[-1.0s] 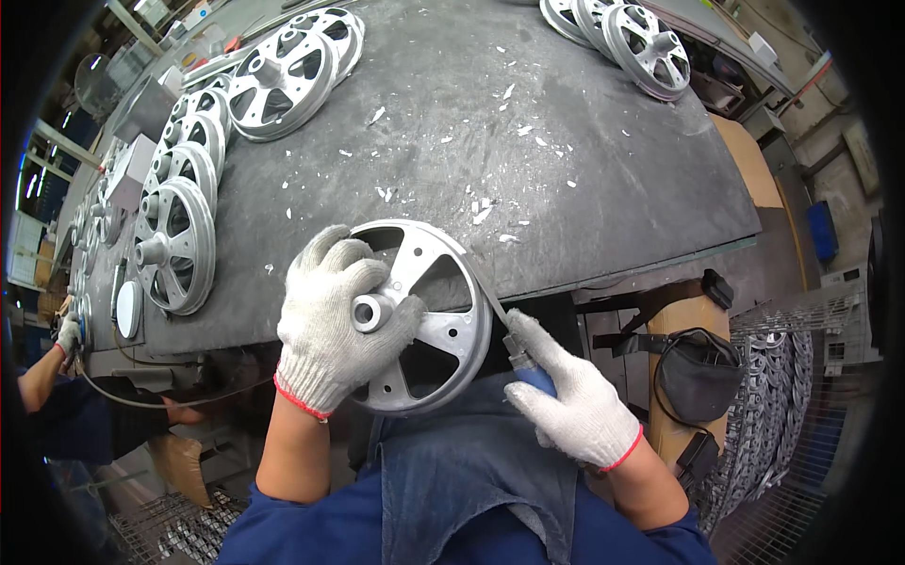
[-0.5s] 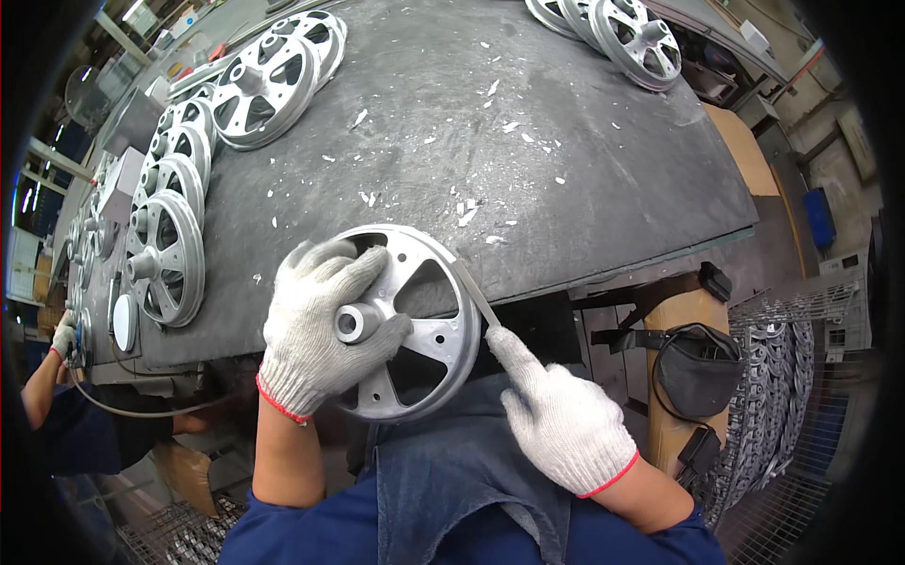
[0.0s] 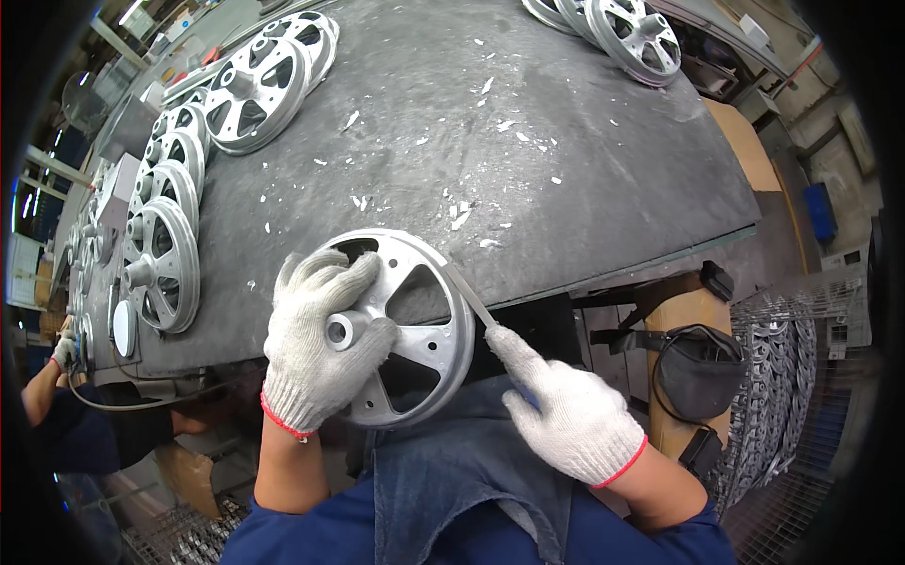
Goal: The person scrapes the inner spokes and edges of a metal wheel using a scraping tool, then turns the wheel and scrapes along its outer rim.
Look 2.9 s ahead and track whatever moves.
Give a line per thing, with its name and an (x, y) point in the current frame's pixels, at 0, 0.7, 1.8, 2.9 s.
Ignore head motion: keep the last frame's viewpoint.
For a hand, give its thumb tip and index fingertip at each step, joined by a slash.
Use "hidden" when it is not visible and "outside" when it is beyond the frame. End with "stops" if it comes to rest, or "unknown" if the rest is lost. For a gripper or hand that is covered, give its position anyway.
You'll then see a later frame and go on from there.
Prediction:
blue-handled metal file: (501, 340) (500, 347) (510, 333) (517, 358)
right hand: (516, 398)/(495, 329) (509, 401)/(492, 320) (509, 389)/(512, 308) (518, 413)/(520, 333)

